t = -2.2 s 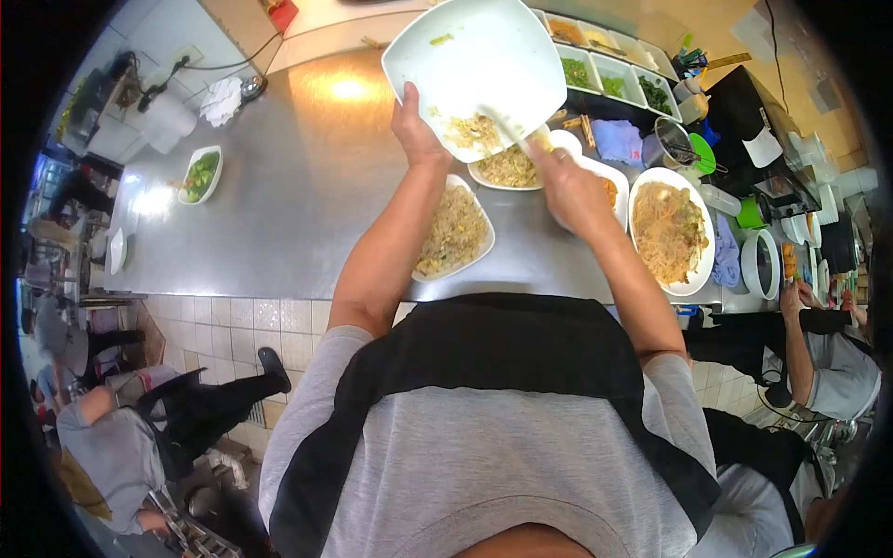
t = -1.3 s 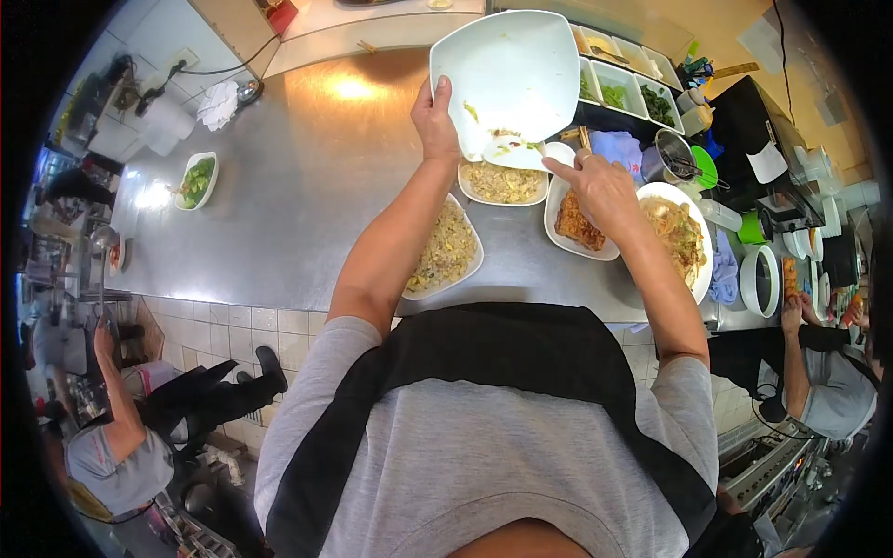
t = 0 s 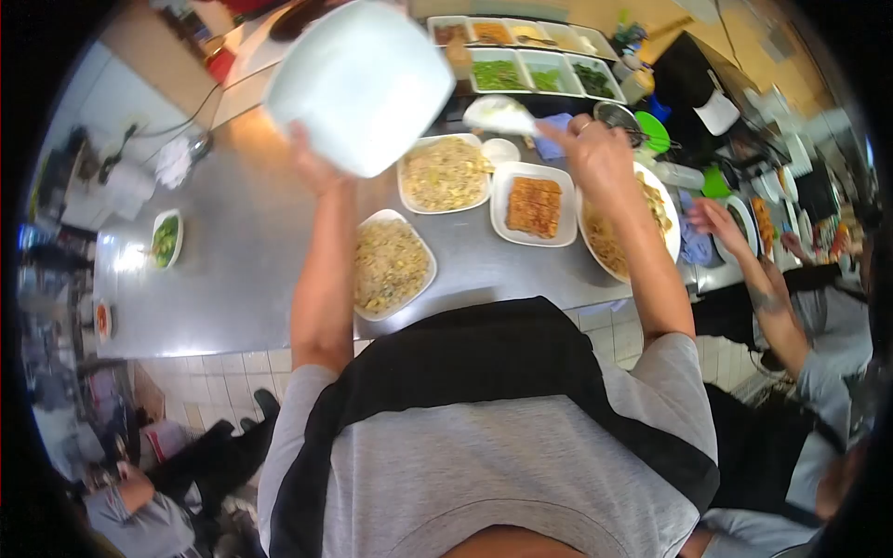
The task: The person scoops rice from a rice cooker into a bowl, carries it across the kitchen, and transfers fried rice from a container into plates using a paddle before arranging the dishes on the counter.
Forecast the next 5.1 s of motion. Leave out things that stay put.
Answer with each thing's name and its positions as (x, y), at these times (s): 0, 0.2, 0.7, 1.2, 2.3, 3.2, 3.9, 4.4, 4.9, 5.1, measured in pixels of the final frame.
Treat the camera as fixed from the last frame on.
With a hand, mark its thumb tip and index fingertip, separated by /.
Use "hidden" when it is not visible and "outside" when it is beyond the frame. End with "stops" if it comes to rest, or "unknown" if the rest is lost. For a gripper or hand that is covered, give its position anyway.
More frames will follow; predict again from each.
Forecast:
large white squarish serving dish: (359, 88) (288, 142) (135, 263) (132, 297) (126, 245) stops
white rice paddle: (508, 119) hidden hidden hidden hidden (641, 149) hidden hidden (510, 129) (464, 151)
square plate of darker fried rice: (386, 264) (386, 264) (386, 264) (386, 264) (427, 265) stops
left hand: (293, 122)/(313, 103) (240, 195)/(257, 173) (130, 319)/(136, 301) (147, 315)/(140, 317) (344, 315)/(345, 291) (345, 303)/(347, 296) (381, 180)/(381, 171) (395, 176)/(396, 173) (396, 186)/(396, 186) (397, 187)/(397, 186)
right hand: (578, 148)/(550, 125) (650, 129)/(650, 126) (589, 69)/(602, 78) (506, 222)/(491, 190) (470, 265)/(468, 253) (475, 279)/(465, 244) (644, 135)/(642, 133) (663, 136)/(663, 123) (541, 170)/(541, 150) (491, 183)/(488, 171)

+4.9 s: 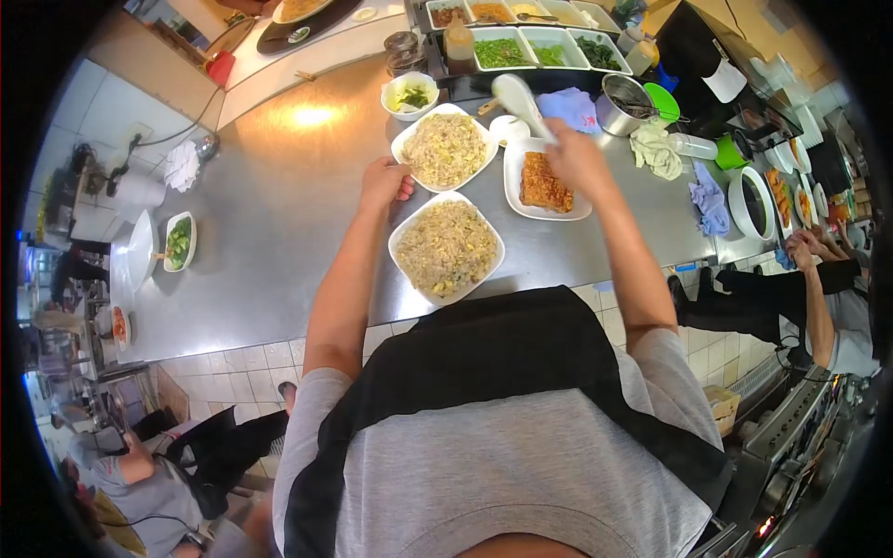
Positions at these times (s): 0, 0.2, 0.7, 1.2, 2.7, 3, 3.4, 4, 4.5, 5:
white rice paddle: (519, 103) (473, 128) (565, 111) (634, 106) stops
square plate of lighter egg fried rice: (444, 148) (442, 148) (401, 164) stops
small round white sauce dish: (508, 131) (508, 131) (508, 131) (500, 134) (428, 98) (478, 126) stops
square white plate with fried cutlet: (547, 180) (547, 180) (547, 180) (547, 180) (547, 180) (547, 180) (559, 170) (585, 155) stops
left hand: (408, 169)/(408, 168) (409, 169)/(408, 168) (363, 183)/(365, 182) (363, 184)/(361, 179) (413, 100)/(413, 92) (463, 115)/(458, 117) (463, 101)/(458, 101) (628, 221)/(624, 213) (651, 215)/(646, 207) (530, 213)/(540, 185)
right hand: (553, 143)/(552, 123) (504, 158)/(500, 147) (641, 105)/(641, 105) (512, 131)/(513, 122) (493, 124)/(497, 125) (595, 166)/(595, 166) (599, 172)/(600, 166) (676, 203)/(679, 196) (670, 193)/(668, 185) (667, 226)/(678, 212)

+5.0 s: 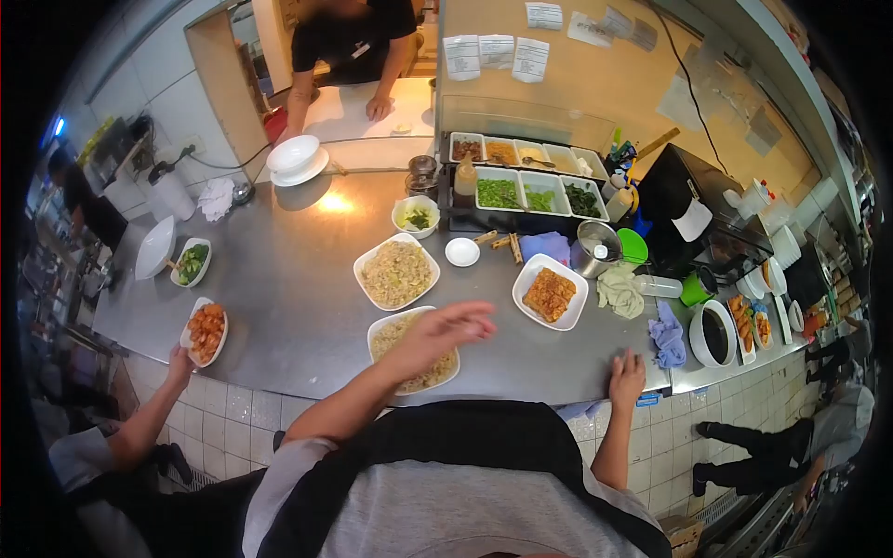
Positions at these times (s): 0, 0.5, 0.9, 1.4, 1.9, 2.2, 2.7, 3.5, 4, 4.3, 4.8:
square plate of darker fried rice: (413, 350) (413, 350) (413, 350) (415, 351) (467, 311) (477, 299) stops
wooden clothespin: (338, 168) (338, 168) (338, 168) (338, 168) (338, 168) (338, 168) (338, 168) (338, 168) (338, 168) (338, 168) (387, 184)
left hand: (474, 327)/(489, 309) (317, 362)/(304, 344) (324, 361)/(321, 350) (372, 338)/(383, 332) (421, 340)/(420, 324) (394, 332)/(398, 325) (336, 299)/(328, 290) (338, 289)/(330, 277) (325, 303)/(322, 300) (351, 217)/(343, 206) (355, 168)/(346, 164)
right hand: (619, 359)/(631, 346) (614, 356)/(624, 343) (615, 355)/(625, 343) (613, 354)/(624, 343) (618, 350)/(624, 335) (618, 350)/(624, 335) (618, 351)/(625, 335) (627, 345)/(626, 342) (633, 290)/(635, 277) (619, 328)/(630, 310) (598, 353)/(607, 341)

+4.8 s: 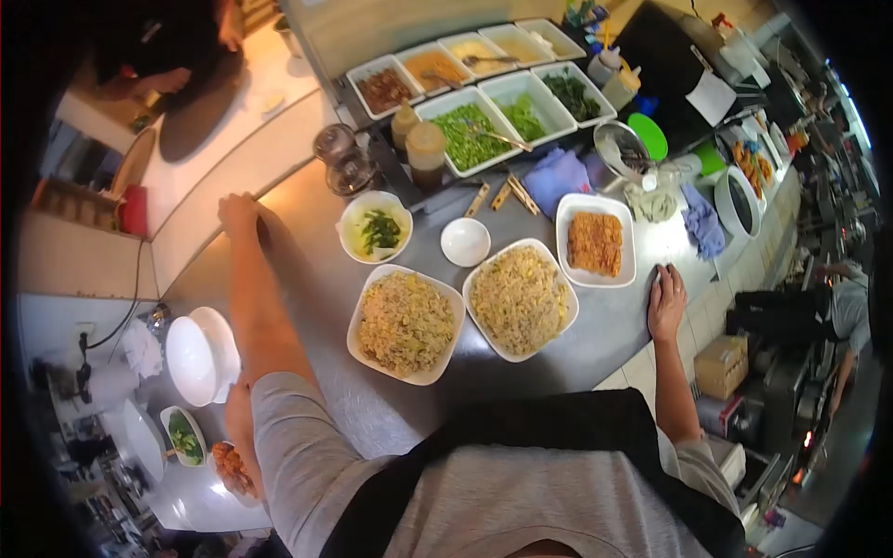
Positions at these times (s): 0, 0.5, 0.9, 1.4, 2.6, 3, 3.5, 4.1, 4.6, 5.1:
wooden clothespin: (302, 202) (416, 189) (520, 187) hidden hidden hidden hidden hidden hidden hidden
bunch of wooden clothespins: (502, 195) (502, 195) (515, 186) (523, 190) (517, 193) stops
left hand: (247, 194)/(233, 195) (304, 186)/(293, 166) (517, 205)/(512, 198) (519, 191)/(516, 188) (483, 206)/(480, 202) (492, 211)/(483, 195) (517, 221)/(503, 208) (494, 210)/(493, 196) (513, 206)/(500, 196) (422, 411)/(390, 411)
right hand: (658, 284)/(662, 267) (649, 233)/(647, 221) (527, 186)/(529, 180) (536, 181)/(530, 177) (536, 189)/(534, 178) (533, 190)/(530, 179) (540, 214)/(533, 183) (538, 210)/(530, 183) (536, 210)/(532, 183) (623, 336)/(608, 322)

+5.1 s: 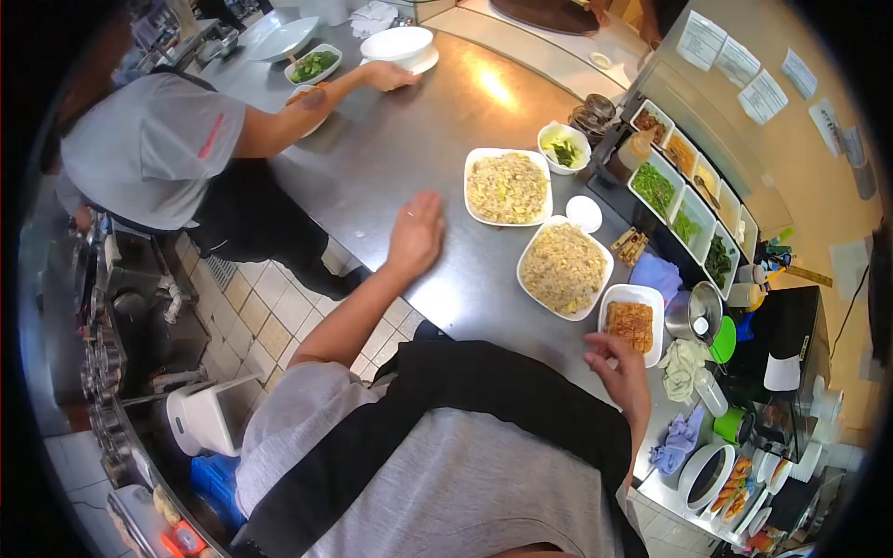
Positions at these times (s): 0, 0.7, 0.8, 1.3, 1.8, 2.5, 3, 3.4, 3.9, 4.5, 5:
small round white sauce dish: (583, 213) (583, 213) (583, 213) (583, 213) (583, 213) (583, 213) (583, 213) (583, 213) (583, 213) (587, 216) (649, 347)
pale green cloth: (684, 368) (684, 368) (684, 368) (684, 368) (684, 368) (684, 368) (684, 368) (684, 368) (684, 365) (629, 409) (640, 411)
left hand: (447, 219)/(438, 194) (315, 343)/(312, 348) (346, 363)/(346, 369) (411, 191)/(422, 196) (467, 163)/(478, 159) (455, 225)/(466, 225) (503, 273)/(510, 254) (513, 270)/(521, 264) (513, 270)/(519, 269) (578, 203)/(586, 194) (647, 333)/(660, 329)
right hand: (590, 352)/(594, 334) (525, 351)/(528, 331) (509, 349)/(510, 328) (505, 351)/(513, 343) (543, 359)/(547, 354) (573, 317)/(592, 301) (573, 239)/(585, 234) (608, 290)/(612, 287) (677, 395)/(689, 382) (628, 436)/(645, 427) (651, 421)/(667, 416)

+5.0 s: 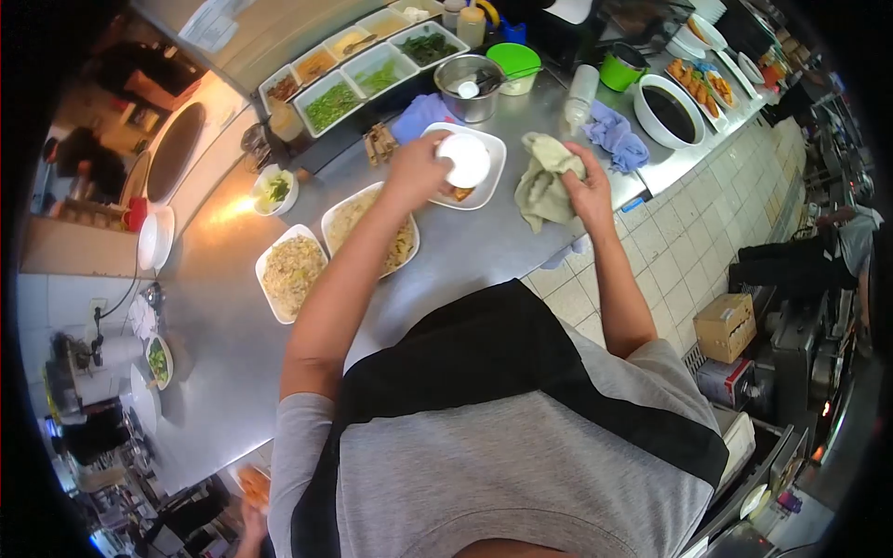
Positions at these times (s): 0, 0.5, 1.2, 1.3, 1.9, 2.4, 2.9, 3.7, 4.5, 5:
small round white sauce dish: (463, 160) (439, 146) (326, 179) stops
pale green cloth: (547, 180) (555, 176) (550, 90) (549, 91) (523, 136) stops
clear plastic squeeze bottle: (580, 98) (580, 98) (580, 98) (580, 98) (596, 83) (553, 57) stops
left hand: (443, 161)/(449, 143) (425, 153)/(429, 134) (305, 200)/(293, 189) (308, 214)/(298, 201) (320, 268)/(316, 260) (323, 282)/(319, 273) (350, 279)/(349, 257) (190, 318)/(166, 296) (261, 358)/(243, 363) (272, 317)/(269, 307)
right hand: (560, 172)/(562, 150) (571, 173)/(576, 153) (539, 92)/(546, 76) (537, 100)/(542, 84) (589, 100)/(578, 86) (542, 38)/(563, 32) (561, 67)/(580, 53) (533, 149)/(526, 130) (529, 165)/(517, 141) (528, 154)/(523, 130)

